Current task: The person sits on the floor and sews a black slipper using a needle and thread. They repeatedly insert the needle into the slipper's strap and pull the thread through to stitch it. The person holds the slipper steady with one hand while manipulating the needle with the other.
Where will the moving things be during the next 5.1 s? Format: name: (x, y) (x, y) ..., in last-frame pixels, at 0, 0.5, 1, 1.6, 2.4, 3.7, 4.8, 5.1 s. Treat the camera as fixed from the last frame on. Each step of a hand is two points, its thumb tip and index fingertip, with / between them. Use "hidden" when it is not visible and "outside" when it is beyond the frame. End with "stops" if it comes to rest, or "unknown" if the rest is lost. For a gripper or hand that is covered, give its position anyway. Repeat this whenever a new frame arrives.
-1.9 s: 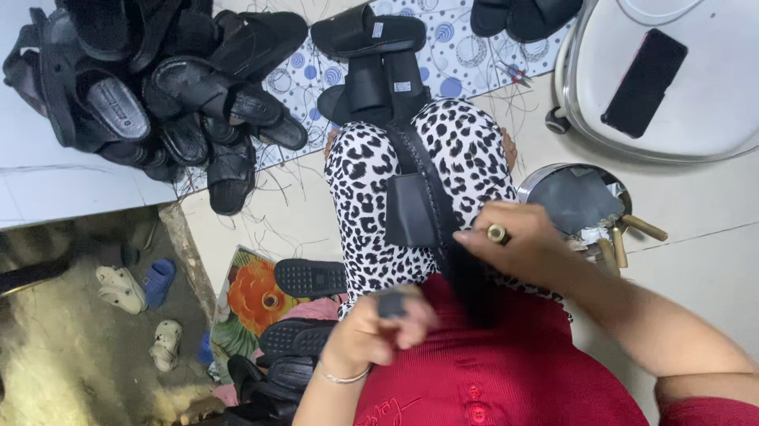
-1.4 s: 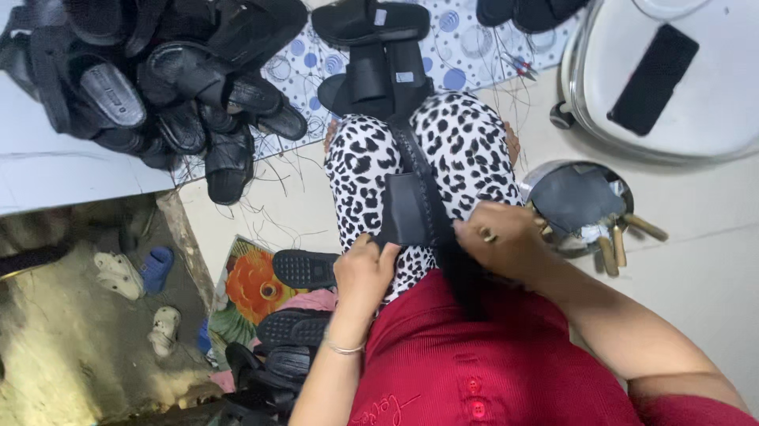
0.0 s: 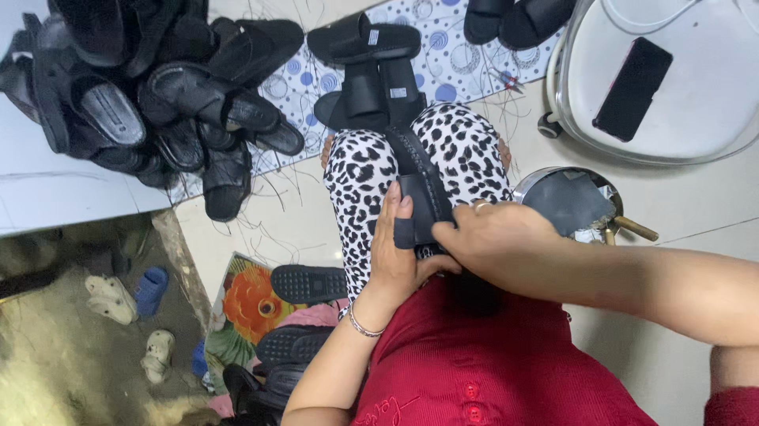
sewing awl needle with wooden handle: (477, 209) (465, 232) (464, 229) (500, 219) (474, 225) (564, 229) (648, 121) (499, 240)
left hand: (460, 262)/(407, 197) (424, 293)/(421, 288) (447, 256)/(440, 238) (432, 266)/(415, 246) (451, 262)/(436, 241) (366, 263)/(352, 248) (286, 261)/(304, 273) (238, 250)/(275, 254)
right hand: (469, 233)/(461, 233) (460, 233)/(468, 231) (466, 232)/(466, 234) (526, 235)/(498, 221) (475, 239)/(465, 235) (520, 251)/(510, 251) (634, 142)/(639, 130) (465, 235)/(488, 248)

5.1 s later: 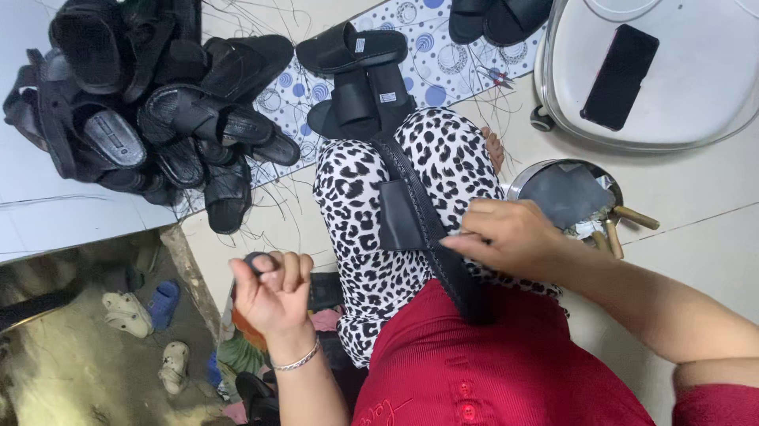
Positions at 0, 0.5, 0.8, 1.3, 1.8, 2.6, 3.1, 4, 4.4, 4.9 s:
sewing awl needle with wooden handle: (480, 238) (518, 158) (456, 228) (433, 218) (434, 214) (494, 255) (479, 259) (479, 213) (454, 218) (525, 148)
left hand: (231, 263)/(265, 265) (297, 248)/(281, 248) (431, 270)/(376, 210) (439, 263)/(382, 207) (411, 281)/(410, 280) (350, 269)/(320, 250) (358, 272)/(341, 255) (435, 330)/(436, 322) (413, 276)/(392, 291) (333, 296)/(342, 307)
right hand: (446, 235)/(471, 247) (502, 176)/(493, 142) (463, 239)/(443, 226) (424, 250)/(426, 227) (436, 234)/(436, 235) (466, 277)/(461, 287) (481, 275)/(477, 272) (456, 224)/(451, 198) (420, 211)/(458, 228) (493, 156)/(491, 144)

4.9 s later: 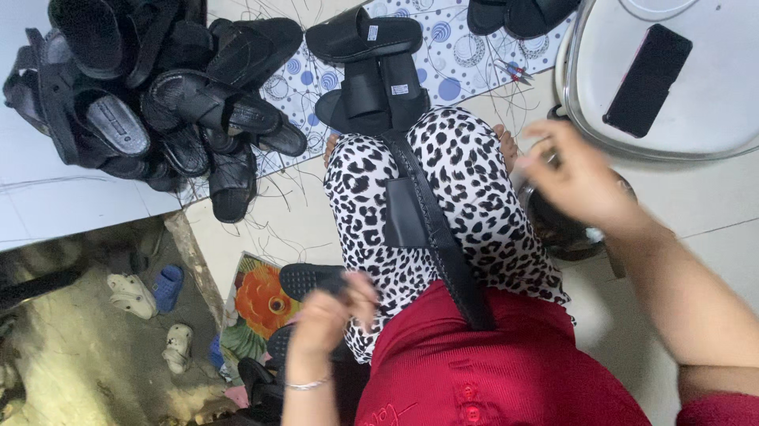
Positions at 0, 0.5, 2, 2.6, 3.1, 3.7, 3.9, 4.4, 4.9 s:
sewing awl needle with wooden handle: (548, 157) (461, 223) (446, 220) (506, 279) (489, 259) (723, 91) (481, 219) (475, 208) (473, 220)
left hand: (343, 299)/(350, 310) (437, 277)/(387, 203) (420, 264)/(419, 243) (341, 270)/(322, 256) (403, 274)/(386, 246) (289, 262)/(308, 261) (249, 261)/(279, 262) (269, 240)/(293, 262) (441, 274)/(388, 205)
right hand: (514, 164)/(511, 150) (473, 231)/(451, 220) (448, 229)/(447, 231) (477, 296)/(489, 301) (482, 278)/(487, 273) (680, 90)/(698, 58) (467, 227)/(463, 200) (463, 203)/(479, 210) (463, 230)/(452, 225)

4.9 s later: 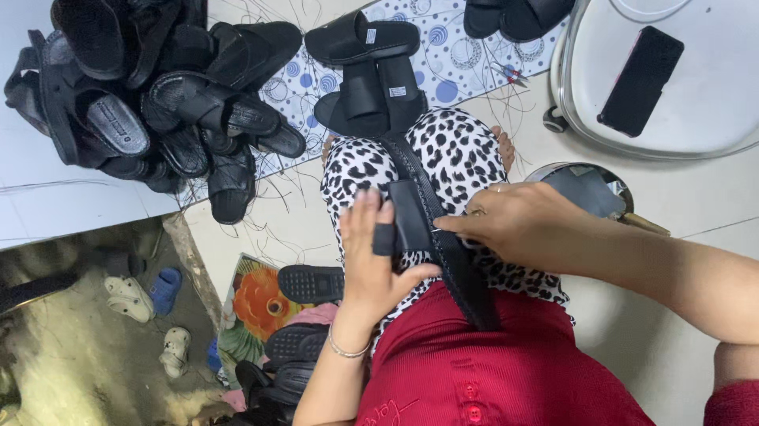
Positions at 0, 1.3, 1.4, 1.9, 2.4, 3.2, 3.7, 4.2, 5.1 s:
sewing awl needle with wooden handle: (472, 217) (423, 214) (446, 214) (471, 225) (501, 221) outside (499, 194) (516, 191) (546, 186)
left hand: (441, 271)/(387, 202) (421, 252)/(423, 260) (421, 256)/(419, 263) (414, 269)/(416, 253) (347, 278)/(344, 261) (288, 280)/(276, 269) (401, 223)/(405, 185) (412, 296)/(388, 311) (356, 315)/(381, 299)
right hand: (462, 226)/(451, 222) (445, 225)/(436, 229) (472, 225)/(464, 234) (496, 227)/(474, 224) (479, 243)/(487, 232) (731, 50)/(728, 58) (478, 194)/(484, 192) unknown

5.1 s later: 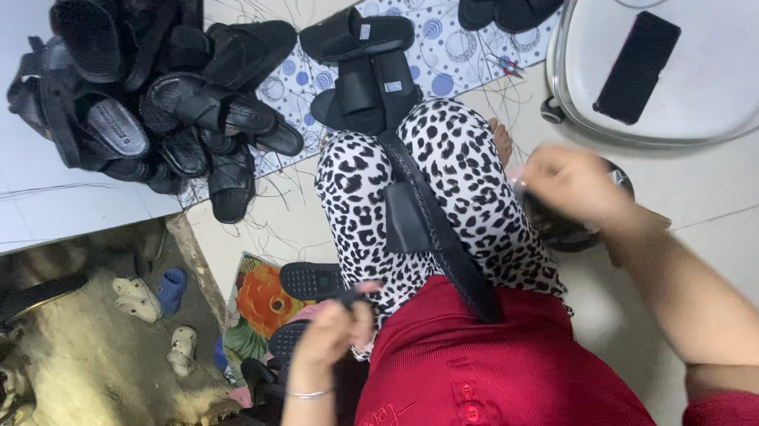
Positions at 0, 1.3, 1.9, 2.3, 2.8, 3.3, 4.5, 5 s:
sewing awl needle with wooden handle: (534, 180) (466, 214) (436, 217) (434, 217) (442, 213) (505, 208) (478, 205) (453, 214)
left hand: (347, 311)/(374, 296) (445, 268)/(396, 197) (424, 258)/(379, 215) (411, 286)/(414, 282) (412, 252)/(411, 258) (393, 277)/(397, 260) (344, 275)/(338, 260) (386, 272)/(383, 252)
right hand: (511, 176)/(535, 176) (472, 222)/(457, 217) (440, 221)/(423, 205) (439, 228)/(441, 219) (445, 231)/(442, 220) (484, 233)/(472, 222) (448, 234)/(447, 235) (459, 230)/(481, 226)

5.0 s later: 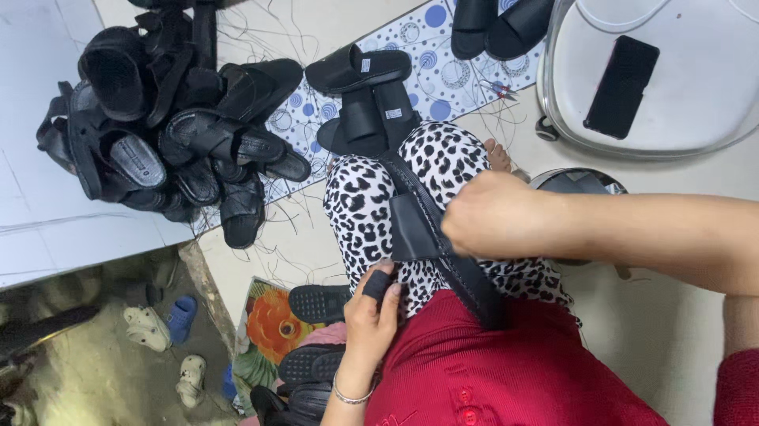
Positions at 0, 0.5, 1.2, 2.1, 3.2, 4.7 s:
sewing awl needle with wooden handle: (457, 226) (469, 216) (721, 54) (460, 240) (453, 226) (490, 258)
left hand: (395, 286)/(391, 267) (393, 285)/(392, 270) (300, 293)/(294, 294) (419, 298)/(400, 318) (449, 269)/(396, 211) (406, 286)/(404, 269)
right hand: (463, 242)/(484, 237) (479, 218)/(501, 224) (681, 52)/(688, 31) (438, 220)/(473, 239) (458, 238)/(446, 231) (469, 276)/(474, 278)

